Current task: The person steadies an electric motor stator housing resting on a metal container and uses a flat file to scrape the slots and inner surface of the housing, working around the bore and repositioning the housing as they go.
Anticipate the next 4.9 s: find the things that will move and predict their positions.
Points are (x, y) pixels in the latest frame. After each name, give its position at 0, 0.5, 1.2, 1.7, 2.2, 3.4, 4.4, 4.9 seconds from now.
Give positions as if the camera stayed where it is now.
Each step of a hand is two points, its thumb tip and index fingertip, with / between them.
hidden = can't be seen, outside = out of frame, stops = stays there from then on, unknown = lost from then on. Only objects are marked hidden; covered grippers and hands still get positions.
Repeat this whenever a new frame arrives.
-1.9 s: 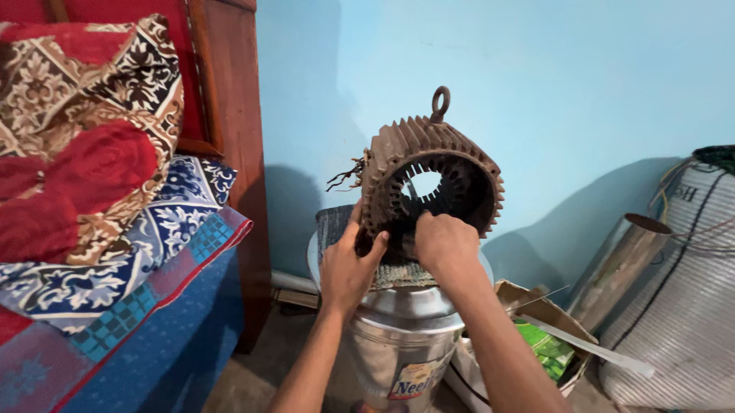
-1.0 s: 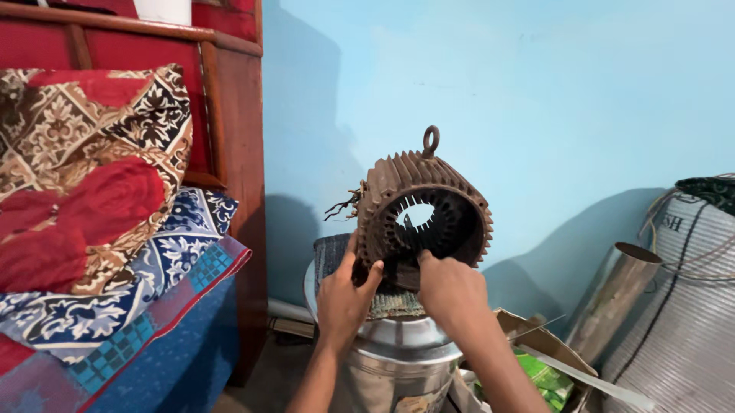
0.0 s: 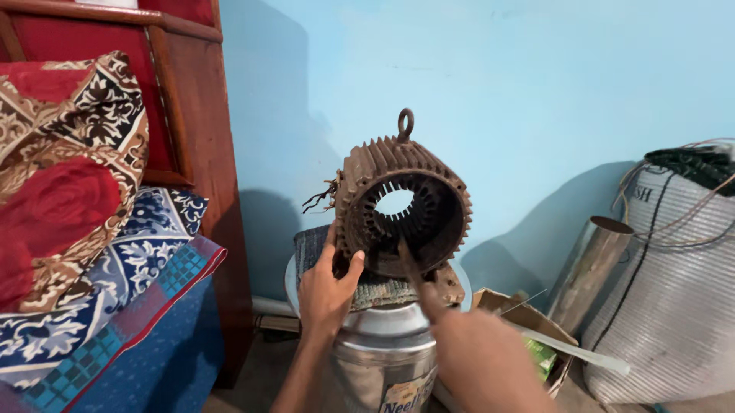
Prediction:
flat metal file: (425, 294) (397, 243) (387, 224) (388, 223) (388, 227) (428, 277) (395, 235) (397, 248)
right hand: (439, 336)/(432, 297) (400, 258)/(401, 252) (390, 247)/(396, 241) (386, 246)/(393, 242) (393, 256)/(399, 250) (442, 296)/(439, 266) (409, 264)/(406, 245) (407, 274)/(406, 258)

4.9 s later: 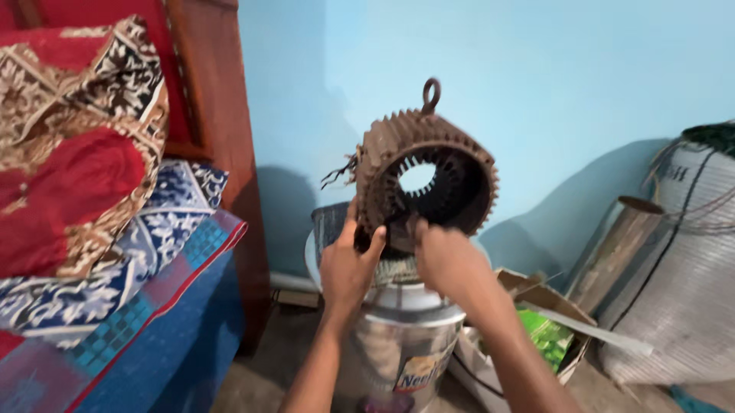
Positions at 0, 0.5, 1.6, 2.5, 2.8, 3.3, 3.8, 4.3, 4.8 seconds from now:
flat metal file: (415, 226) (411, 228) (402, 200) (403, 202) (448, 256) (415, 218) (412, 229) (437, 276) (463, 247)
right hand: (425, 252)/(424, 237) (419, 253)/(423, 236) (404, 223)/(411, 210) (405, 224)/(411, 220) (464, 285)/(456, 265) (416, 237)/(417, 234) (417, 247)/(415, 240) (450, 315)/(437, 265) (494, 294)/(480, 246)

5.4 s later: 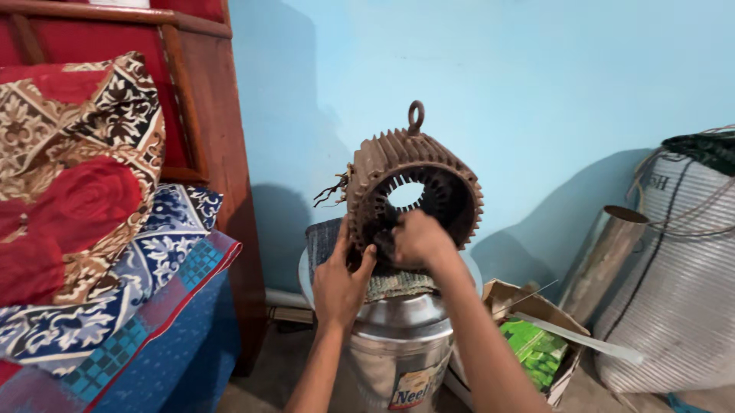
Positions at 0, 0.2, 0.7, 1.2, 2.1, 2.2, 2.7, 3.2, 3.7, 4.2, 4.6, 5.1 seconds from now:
flat metal file: (397, 223) (397, 240) (395, 248) (396, 234) (395, 235) (394, 231) (428, 268) (398, 223) (387, 227) (383, 217) (386, 212) (386, 222)
right hand: (395, 230)/(398, 232) (404, 260)/(403, 255) (402, 270)/(403, 268) (408, 261)/(407, 245) (397, 261)/(404, 248) (397, 262)/(402, 253) (443, 302)/(430, 275) (403, 232)/(398, 239) (385, 228)/(382, 226) (378, 229)/(387, 227) (385, 244)/(398, 236) (386, 228)/(385, 239)

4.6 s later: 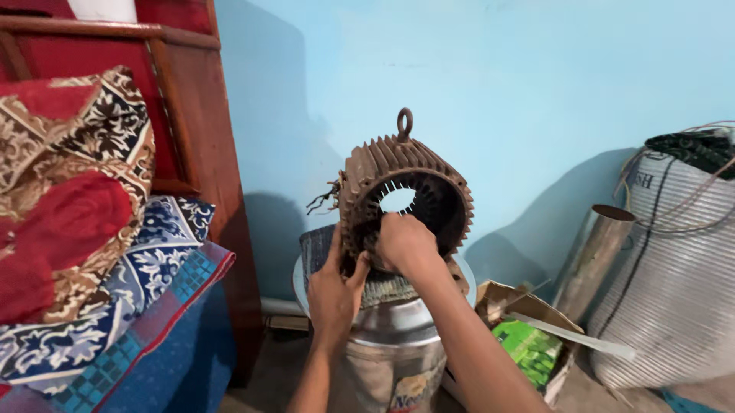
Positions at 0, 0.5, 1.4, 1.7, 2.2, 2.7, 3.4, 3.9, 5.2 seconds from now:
flat metal file: (379, 217) (380, 227) (379, 226) (384, 236) (420, 260) (381, 219) (380, 233) (448, 257) (398, 228)
left hand: (366, 254)/(337, 222) (364, 258)/(335, 226) (364, 255)/(335, 223) (365, 258)/(337, 227) (370, 256)/(348, 249) (369, 253)/(340, 220) (368, 255)/(337, 222) stops
right hand: (379, 248)/(392, 241) (379, 232)/(379, 243) (377, 247)/(383, 238) (386, 258)/(388, 247) (422, 280)/(410, 258) (376, 222)/(370, 231) (380, 245)/(382, 249) (459, 276)/(455, 255) (399, 234)/(392, 241)

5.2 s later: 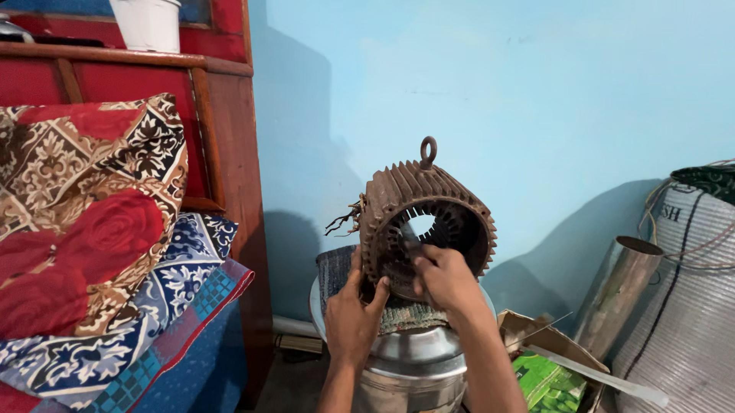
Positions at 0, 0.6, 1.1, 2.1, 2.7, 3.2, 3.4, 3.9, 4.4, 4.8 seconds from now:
flat metal file: (416, 252) (397, 249) (395, 245) (431, 269) (391, 237) (399, 271) (390, 258) (436, 278) (400, 248) (404, 251)
right hand: (416, 259)/(408, 265) (394, 255)/(392, 261) (394, 254)/(392, 261) (439, 274)/(431, 258) (390, 238)/(386, 241) (398, 263)/(385, 256) (389, 236)/(379, 241) (439, 276)/(427, 265) (397, 232)/(400, 239) (405, 241)/(404, 249)

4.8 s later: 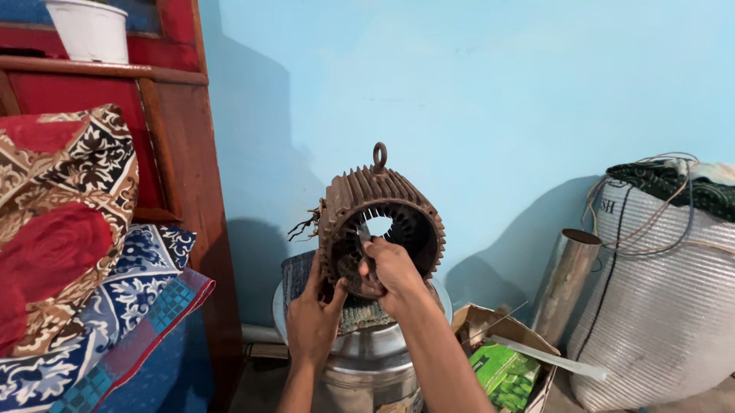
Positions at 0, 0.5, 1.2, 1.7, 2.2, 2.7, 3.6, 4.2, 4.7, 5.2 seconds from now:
flat metal file: (367, 252) (363, 265) (357, 239) (370, 252) (401, 286) (367, 248) (373, 241) (424, 274) (379, 252) (376, 252)
right hand: (368, 243)/(367, 251) (361, 259)/(348, 260) (357, 233)/(353, 242) (369, 235)/(370, 244) (410, 299)/(391, 279) (366, 235)/(366, 244) (372, 242)/(376, 258) (425, 281)/(425, 265) (386, 270)/(390, 264) (379, 285)/(388, 276)

